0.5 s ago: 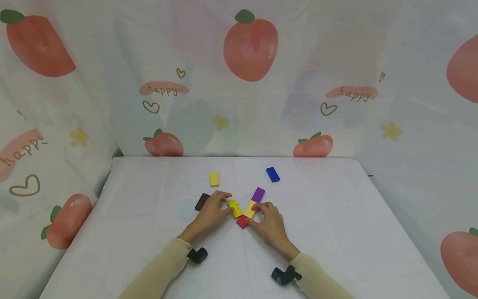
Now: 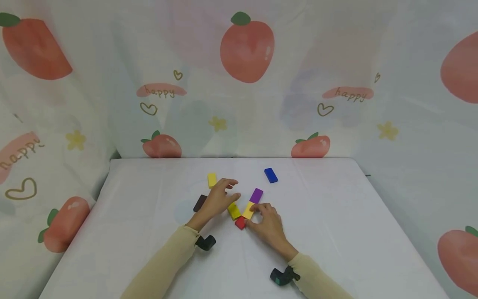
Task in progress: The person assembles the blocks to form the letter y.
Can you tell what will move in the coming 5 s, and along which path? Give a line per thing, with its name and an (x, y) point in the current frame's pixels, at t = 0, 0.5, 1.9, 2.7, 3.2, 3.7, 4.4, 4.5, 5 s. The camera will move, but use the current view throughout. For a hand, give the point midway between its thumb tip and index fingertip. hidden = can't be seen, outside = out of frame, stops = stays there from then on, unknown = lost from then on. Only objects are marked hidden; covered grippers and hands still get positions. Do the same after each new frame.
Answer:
blue block: (271, 175) (271, 175) (271, 176) (272, 179) (272, 179) (269, 175) (261, 167) (259, 166) (251, 171)
left hand: (248, 188) (261, 175) (276, 172) (276, 175) (275, 177) (275, 172) (272, 165) (270, 164) (262, 168)

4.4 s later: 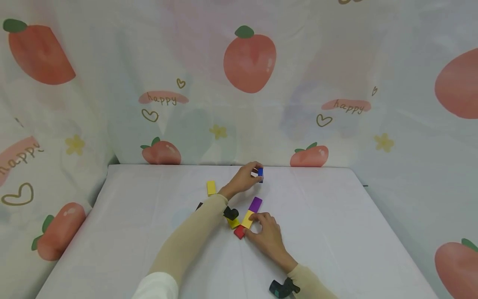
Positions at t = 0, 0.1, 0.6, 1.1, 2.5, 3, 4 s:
blue block: (261, 174) (259, 174) (251, 178) (243, 182) (231, 188) (228, 193) (227, 200)
left hand: (271, 173) (270, 172) (262, 175) (254, 177) (237, 181) (235, 185) (234, 193)

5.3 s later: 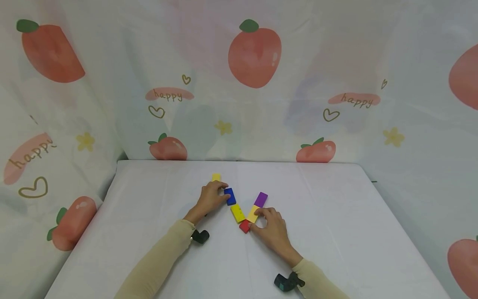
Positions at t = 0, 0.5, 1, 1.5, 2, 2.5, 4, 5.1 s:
left hand: (238, 190) (239, 194) (239, 194) (239, 193) (237, 194) (235, 203) (213, 206) (215, 207)

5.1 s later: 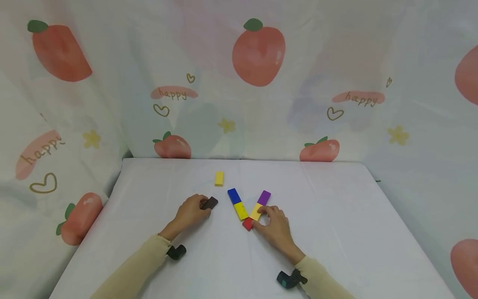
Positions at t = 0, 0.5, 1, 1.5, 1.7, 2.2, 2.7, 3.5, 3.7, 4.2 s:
dark brown block: (209, 204) (209, 204) (209, 205) (212, 210) (215, 213) (221, 218) (226, 223) (234, 230) (236, 231) (238, 233)
left hand: (219, 205) (219, 205) (218, 206) (221, 211) (225, 214) (231, 219) (236, 224) (243, 232) (246, 233) (248, 235)

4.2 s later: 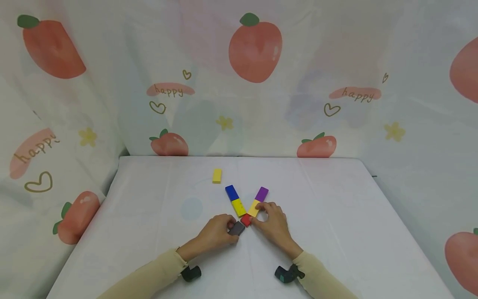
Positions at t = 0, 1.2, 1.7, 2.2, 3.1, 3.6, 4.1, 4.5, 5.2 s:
left hand: (246, 231) (235, 204) (227, 188) (226, 178) (226, 175) (226, 175) (226, 175) (226, 177) (219, 174)

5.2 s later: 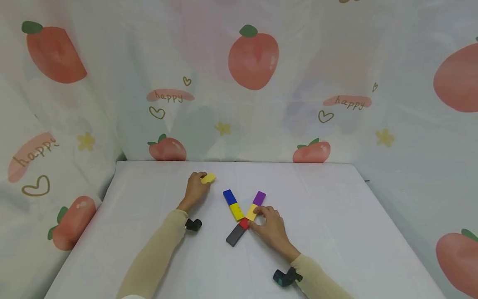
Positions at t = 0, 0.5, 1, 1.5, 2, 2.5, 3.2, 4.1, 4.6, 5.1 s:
pale yellow block: (208, 179) (207, 180) (207, 180) (206, 179) (207, 181) (209, 186) (213, 198) (214, 214) (217, 226) (220, 235)
left hand: (217, 179) (216, 180) (216, 180) (216, 179) (217, 180) (219, 185) (222, 194) (223, 211) (228, 222) (231, 230)

